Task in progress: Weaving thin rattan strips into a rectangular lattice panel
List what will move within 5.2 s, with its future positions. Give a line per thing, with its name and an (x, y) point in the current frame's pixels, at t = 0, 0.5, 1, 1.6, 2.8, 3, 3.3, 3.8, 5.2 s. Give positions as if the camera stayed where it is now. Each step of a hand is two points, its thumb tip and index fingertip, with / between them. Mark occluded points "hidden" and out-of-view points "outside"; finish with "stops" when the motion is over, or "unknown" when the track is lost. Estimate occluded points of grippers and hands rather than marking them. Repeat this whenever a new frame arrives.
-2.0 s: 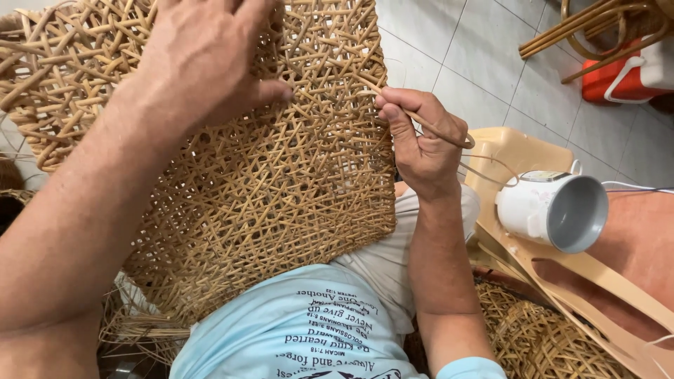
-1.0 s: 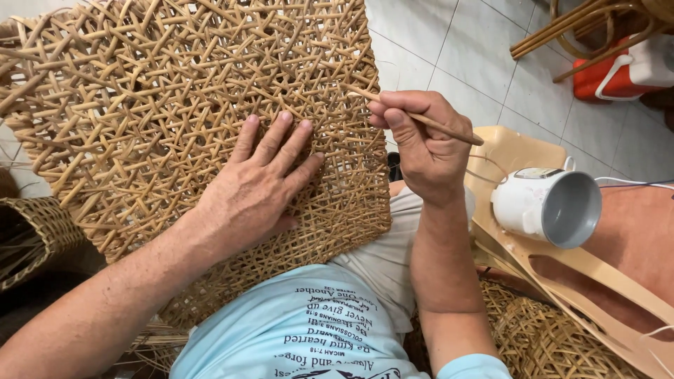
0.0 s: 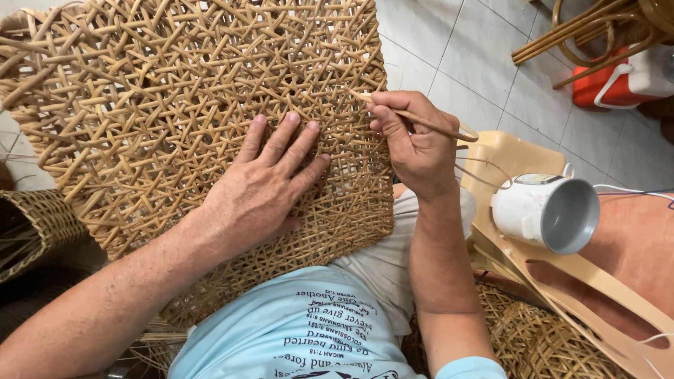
woven rattan lattice panel: (214, 142) (216, 143) (216, 145) (217, 144) (215, 142) (215, 143) (212, 141) (226, 165) (233, 143)
long thin rattan strip: (430, 124) (430, 114) (428, 108) (405, 42) (400, 144) (403, 145) (398, 144) (396, 142) (318, 63)
left hand: (295, 227)/(329, 156) (296, 228)/(328, 155) (296, 227)/(329, 157) (297, 226)/(329, 158) (297, 227)/(330, 153) (298, 227)/(330, 155) (297, 220)/(330, 148) (338, 90)/(321, 80) unknown
right hand: (376, 108)/(374, 99) (377, 101)/(373, 95) (362, 102)/(360, 104) (344, 77)/(353, 78) (338, 132)/(339, 126) (346, 134)/(347, 128) (349, 128)/(341, 117) (340, 125)/(343, 115) (336, 108)/(355, 113)

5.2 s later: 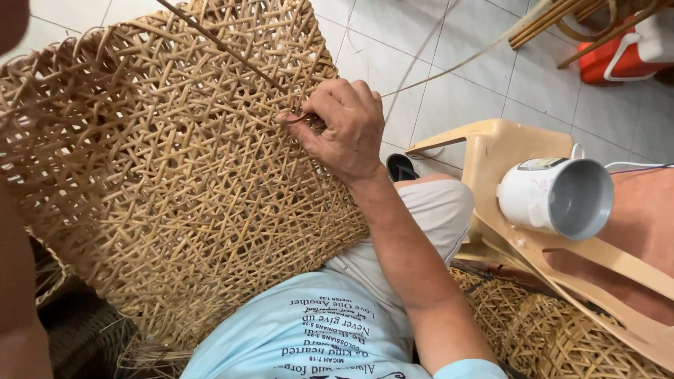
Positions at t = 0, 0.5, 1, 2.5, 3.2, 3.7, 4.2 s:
woven rattan lattice panel: (195, 163) (193, 167) (197, 165) (197, 165) (197, 165) (197, 165) (178, 165)
long thin rattan strip: (258, 72) (252, 72) (239, 71) (243, 78) (241, 75) (211, 63) (189, 53)
right hand: (284, 112)/(308, 114) (290, 106)/(309, 119) (316, 96)/(308, 89) (349, 89)/(361, 87) (360, 89)/(361, 88) (404, 124)/(403, 89) (320, 111)/(337, 65)

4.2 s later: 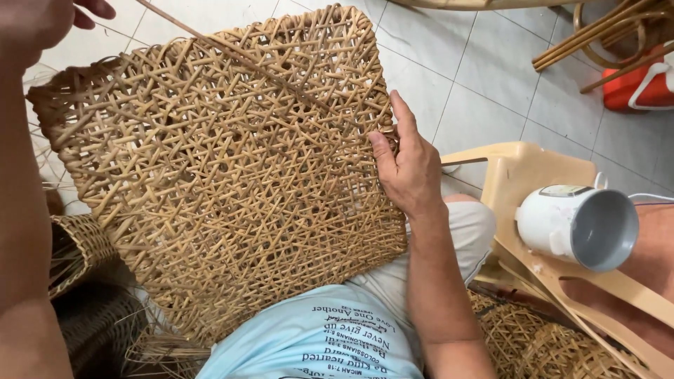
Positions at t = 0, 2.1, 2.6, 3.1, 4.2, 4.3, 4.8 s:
woven rattan lattice panel: (234, 168) (247, 172) (236, 178) stops
long thin rattan strip: (253, 65) (257, 77) (275, 80) (306, 85) (430, 121) (426, 123) (432, 98)
right hand: (374, 135)/(396, 94) (321, 137)/(357, 67) (338, 131)/(370, 60) (355, 139)/(321, 125) (409, 124)/(382, 110) (401, 123)/(382, 111) (408, 91)/(400, 80)

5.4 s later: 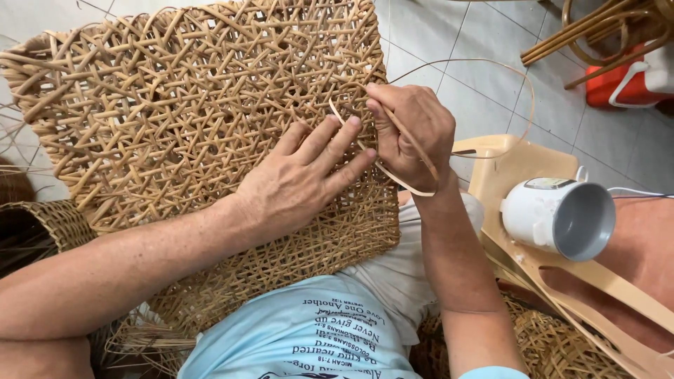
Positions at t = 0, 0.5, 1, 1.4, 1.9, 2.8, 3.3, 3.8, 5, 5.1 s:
long thin rattan strip: (413, 142) (394, 146) (391, 142) (399, 130) (413, 123) (414, 130) (416, 133) (418, 134) (385, 140) (374, 142)
left hand: (316, 188)/(372, 153) (331, 194)/(372, 156) (337, 192)/(370, 158) (337, 191)/(376, 156) (335, 194)/(377, 157) (333, 200)/(377, 162) stops
right hand: (372, 104)/(368, 92) (356, 105)/(353, 95) (353, 101)/(349, 89) (356, 95)/(353, 82) (371, 88)/(369, 76) (371, 96)/(370, 86) (373, 96)/(371, 87) (378, 98)/(376, 88) (351, 99)/(345, 94) (347, 99)/(340, 97)

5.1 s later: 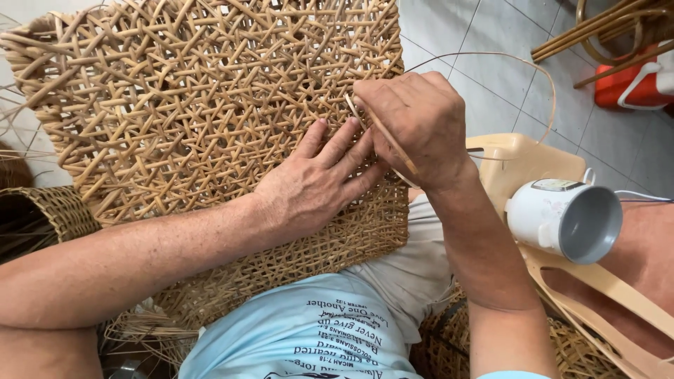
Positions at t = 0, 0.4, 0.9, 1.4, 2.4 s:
long thin rattan strip: (390, 139) (374, 125) (368, 72) (367, 68) (413, 128)
left hand: (340, 197)/(388, 162) (339, 201)/(389, 164) (337, 194)/(397, 158) (341, 190)/(396, 158) (338, 195)/(372, 169)
right hand: (364, 93)/(357, 91) (348, 84)/(350, 90) (343, 58)/(361, 54) (333, 53)/(349, 48) (364, 98)/(360, 102)

